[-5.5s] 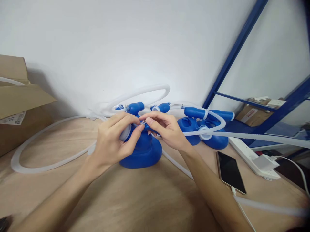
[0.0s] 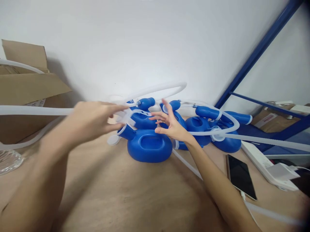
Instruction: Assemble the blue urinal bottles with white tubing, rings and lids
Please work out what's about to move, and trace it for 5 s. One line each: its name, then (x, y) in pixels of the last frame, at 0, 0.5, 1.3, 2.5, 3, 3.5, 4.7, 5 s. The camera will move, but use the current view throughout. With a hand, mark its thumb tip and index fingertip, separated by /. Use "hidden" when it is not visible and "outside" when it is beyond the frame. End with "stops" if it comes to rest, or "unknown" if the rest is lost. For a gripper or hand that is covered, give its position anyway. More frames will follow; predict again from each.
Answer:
blue urinal bottle: (149, 146) (150, 145) (150, 145) (152, 146) (152, 146) (152, 137) (148, 144) (148, 144)
white corrugated tube with cap: (34, 111) (32, 163) (59, 167) (52, 173) (54, 172) (46, 134) (19, 181) (22, 181)
left hand: (124, 126)/(124, 109) (120, 132)/(126, 122) (134, 132)/(133, 124) (136, 127)/(135, 128) (135, 126)/(133, 125) (119, 148)/(116, 147) (119, 139)/(122, 140) (117, 144)/(120, 145)
right hand: (152, 131)/(155, 101) (147, 138)/(148, 134) (148, 137)/(147, 135) (136, 129)/(136, 130) (137, 128)/(135, 129) (145, 116)/(143, 117) (135, 139)/(134, 125) (135, 139)/(135, 124)

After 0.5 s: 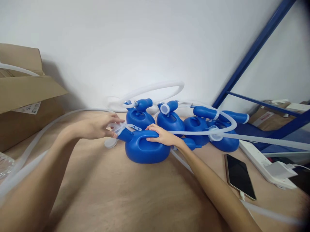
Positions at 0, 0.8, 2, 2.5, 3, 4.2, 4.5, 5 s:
blue urinal bottle: (147, 147) (148, 146) (149, 147) (149, 148) (149, 138) (145, 146) (145, 146) (149, 147)
white corrugated tube with cap: (24, 169) (53, 172) (46, 178) (48, 177) (39, 138) (11, 187) (14, 187) (17, 186)
left hand: (117, 134)/(123, 124) (131, 134)/(130, 125) (133, 128)/(132, 129) (133, 128)/(131, 126) (116, 150)/(114, 149) (116, 141)/(119, 142) (115, 146)/(118, 147) (132, 132)/(130, 138)
right hand: (145, 139)/(146, 135) (145, 138)/(145, 136) (133, 131)/(133, 131) (134, 130)/(132, 131) (142, 118)/(141, 118) (133, 141)/(132, 126) (132, 141)/(133, 125) (179, 153)/(171, 143)

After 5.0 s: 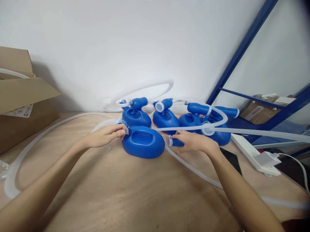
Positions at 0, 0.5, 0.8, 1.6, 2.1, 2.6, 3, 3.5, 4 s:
blue funnel with handle: (178, 142) (163, 132) (148, 123) (145, 121) (147, 122) (146, 130) (146, 132) (150, 124) (162, 114)
white corrugated tube with cap: (11, 187) (10, 186) (10, 184) (12, 176) (14, 173) (17, 170) (14, 169) (2, 170) (6, 166)
translucent lid with strap: (170, 140) (167, 128) (164, 116) (165, 118) (167, 118) (169, 126) (173, 124) (174, 120) (186, 111)
small metal clamp ring: (108, 148) hidden hidden hidden hidden hidden hidden hidden (130, 122)
left hand: (126, 130)/(126, 137) (131, 131)/(135, 125) (130, 130)/(134, 126) (126, 131)/(129, 130) (126, 133)/(121, 137) (128, 135)/(124, 140) (128, 138)/(122, 142) (132, 134)/(127, 126) (128, 127)/(137, 127)

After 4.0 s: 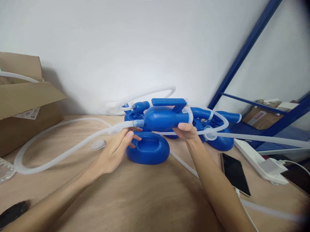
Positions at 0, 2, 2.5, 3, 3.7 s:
blue funnel with handle: (165, 118) (144, 124) (140, 127) (158, 134) (167, 164)
white corrugated tube with cap: (19, 166) (18, 163) (17, 162) (52, 126) (19, 163)
translucent lid with strap: (189, 115) (162, 121) (156, 122) (176, 120) (181, 149)
translucent lid with strap: (98, 145) (106, 149) (113, 161) (110, 157) (119, 139)
small metal clamp ring: (133, 126) (127, 130) (123, 134) (144, 146) (155, 181)
left hand: (132, 131)/(140, 130) (100, 152)/(111, 142) (101, 165)/(111, 157) (101, 161)/(109, 146) (128, 140)/(131, 133)
right hand: (177, 124)/(173, 103) (149, 129)/(151, 115) (145, 132)/(149, 116) (173, 138)/(162, 108) (181, 172)/(164, 150)

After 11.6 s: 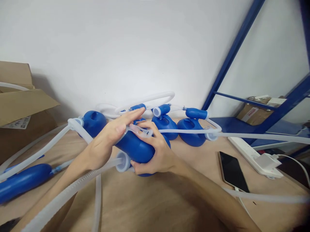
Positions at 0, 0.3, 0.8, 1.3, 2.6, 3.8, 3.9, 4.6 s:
translucent lid with strap: (132, 130) (130, 133) (115, 147) (141, 131) (117, 145) (117, 155) (118, 155) (154, 100)
blue funnel with handle: (136, 146) (142, 150) (141, 154) (144, 155) (140, 161) (134, 171) (134, 171) (157, 120)
left hand: (126, 121)/(143, 111) (131, 132)/(143, 108) (125, 156)/(149, 128) (141, 130)/(136, 147) (139, 142)/(139, 148) (132, 151)/(133, 162) (135, 149)/(135, 161) (144, 135)/(145, 118)
right hand: (132, 162)/(127, 128) (137, 158)/(125, 131) (140, 177)/(138, 119) (139, 168)/(150, 149) (139, 150)/(140, 150) (131, 165)/(146, 153) (131, 165)/(148, 152) (170, 106)/(173, 110)

